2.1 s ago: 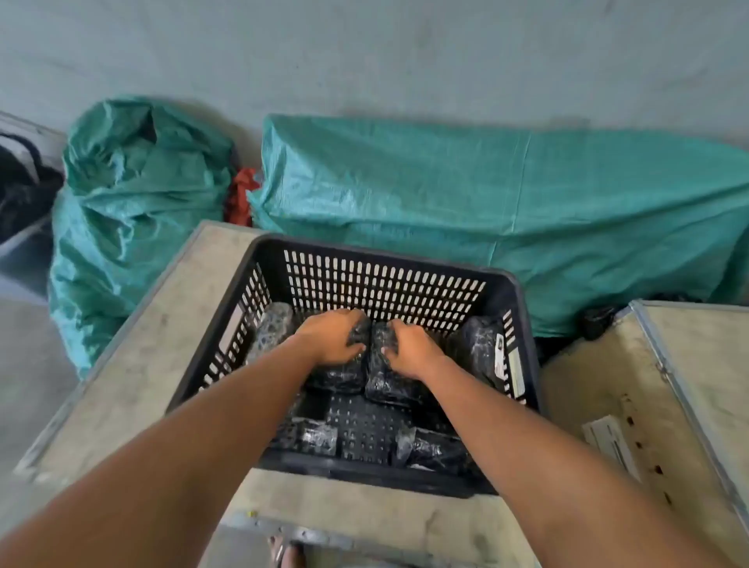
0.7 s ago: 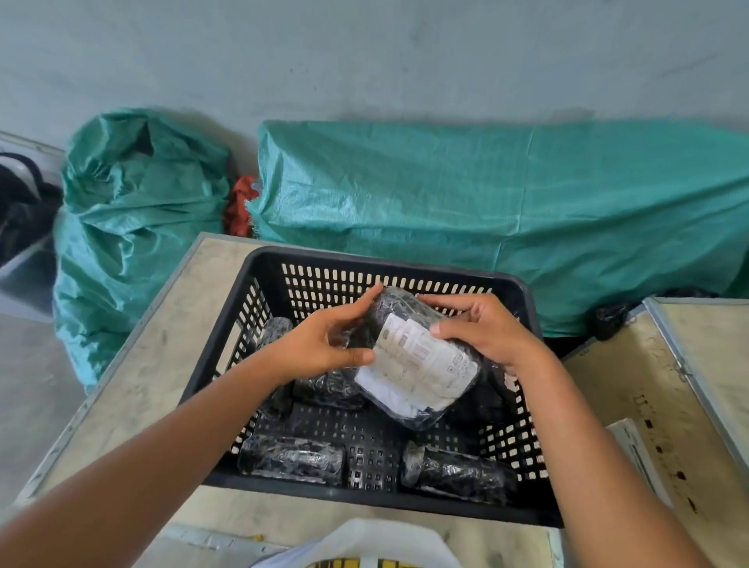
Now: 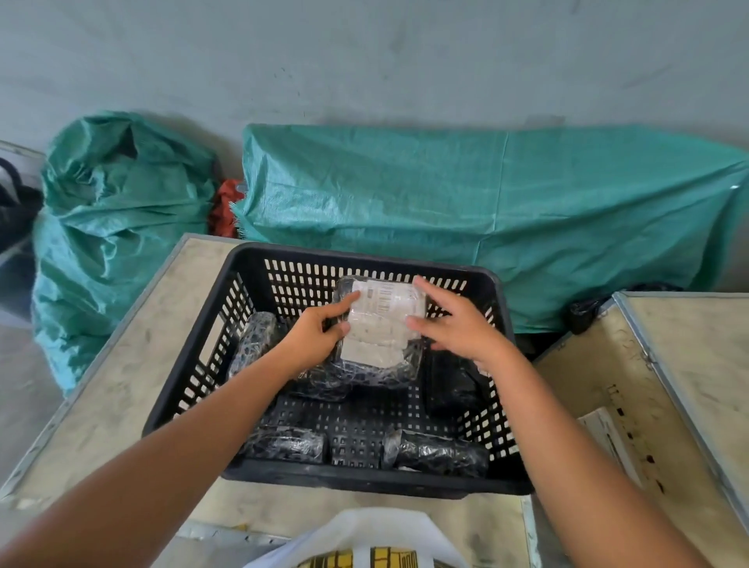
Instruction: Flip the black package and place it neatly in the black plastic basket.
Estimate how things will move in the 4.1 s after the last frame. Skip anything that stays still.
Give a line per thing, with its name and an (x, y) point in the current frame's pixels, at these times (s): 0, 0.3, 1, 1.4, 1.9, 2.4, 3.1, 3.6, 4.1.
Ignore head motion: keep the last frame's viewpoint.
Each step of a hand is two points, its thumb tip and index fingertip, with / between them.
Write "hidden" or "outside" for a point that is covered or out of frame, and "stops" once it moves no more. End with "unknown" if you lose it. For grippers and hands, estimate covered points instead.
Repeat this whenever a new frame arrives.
black wrapped package with white label: (379, 331) (390, 348) (392, 358) (393, 355) (393, 355) (393, 355) (393, 355) (393, 355) hidden
matte black package with barcode label: (453, 382) (453, 382) (453, 382) (447, 322) (442, 324) (451, 291) (428, 260) (409, 333) (403, 344)
left hand: (348, 324)/(363, 292) (364, 344)/(372, 312) (377, 385)/(377, 347) (375, 389)/(375, 351) (375, 390)/(379, 349) (429, 378)/(415, 288) (370, 290)/(373, 241) (388, 346)/(382, 299) (389, 397)/(379, 334)
right hand: (403, 325)/(409, 278) (395, 361)/(409, 317) (406, 380)/(405, 360) (441, 340)/(456, 314) (431, 363)/(452, 322) (470, 301)/(480, 285) (428, 320)/(459, 252) (410, 364)/(429, 307) (410, 372)/(428, 329)

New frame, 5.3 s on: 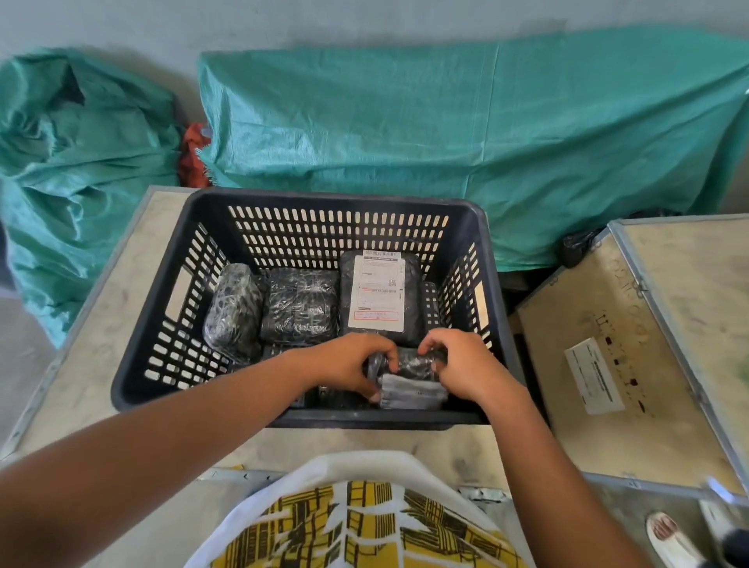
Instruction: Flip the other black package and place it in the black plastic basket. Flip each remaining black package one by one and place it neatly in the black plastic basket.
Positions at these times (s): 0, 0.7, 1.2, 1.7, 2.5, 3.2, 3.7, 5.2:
black wrapped package with white label: (406, 377) (382, 315) (392, 254) (387, 246) (383, 284) (390, 287) stops
black wrapped package with white label: (300, 306) (300, 306) (300, 306) (300, 306) (300, 306) (300, 306) (249, 296) (97, 267)
left hand: (380, 401)/(396, 372) (343, 298)/(352, 281) (349, 243)/(345, 183) (377, 292)/(359, 217) (368, 317)/(356, 260) (196, 278)/(189, 243) (182, 285)/(190, 255) (223, 270)/(233, 238)
right hand: (438, 365)/(417, 355) (408, 344)/(403, 317) (417, 286)/(424, 238) (401, 266)/(411, 212) (396, 300)/(413, 255) (309, 284)/(305, 251) (277, 341)/(279, 295) (322, 197)/(299, 161)

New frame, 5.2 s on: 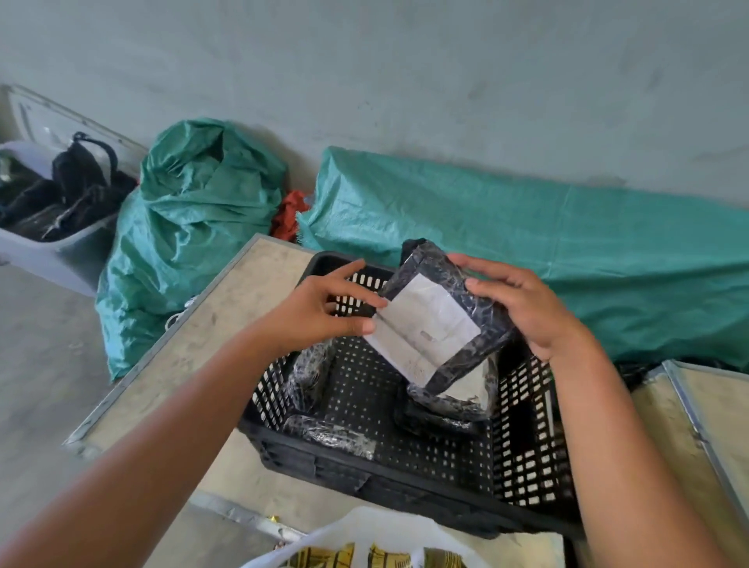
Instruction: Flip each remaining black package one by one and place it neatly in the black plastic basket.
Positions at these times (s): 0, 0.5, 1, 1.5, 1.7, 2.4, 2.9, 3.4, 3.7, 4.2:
black wrapped package with white label: (439, 317) (398, 319) (376, 337) (376, 352) (372, 361) (371, 359) (360, 374) stops
black wrapped package with white label: (309, 375) (309, 375) (309, 375) (309, 375) (309, 375) (309, 375) (312, 359) (313, 362) (326, 356) (407, 326)
left hand: (382, 325)/(386, 301) (363, 308)/(374, 278) (359, 333)/(363, 305) (361, 373)/(364, 329) (353, 392)/(360, 343) (370, 349)/(366, 308) (300, 329)/(308, 304) (290, 337)/(304, 316) (289, 334)/(302, 311) (369, 315)/(382, 288)
right hand: (462, 286)/(450, 256) (455, 311)/(454, 272) (383, 355)/(401, 313) (378, 371)/(394, 335) (380, 377)/(394, 349) (377, 377)/(383, 349) (313, 353)/(320, 327) (306, 363)/(320, 341) (336, 346)/(338, 318) (446, 304)/(425, 269)

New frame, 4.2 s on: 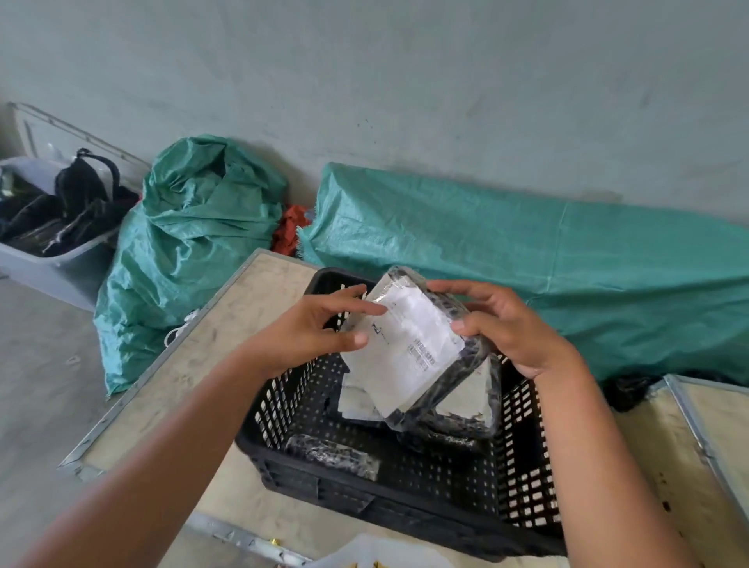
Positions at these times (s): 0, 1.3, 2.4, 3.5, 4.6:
black wrapped package with white label: (413, 348) (381, 353) (392, 376) stops
black wrapped package with white label: (334, 457) (334, 457) (334, 457) (366, 411) (393, 335)
left hand: (373, 335)/(386, 307) (353, 386)/(365, 334) (332, 431)/(346, 408) (346, 396)/(356, 343) (375, 344)/(375, 305)
right hand: (449, 323)/(429, 288) (387, 381)/(400, 344) (363, 432)/(362, 413) (396, 390)/(386, 384) (385, 378)/(411, 320)

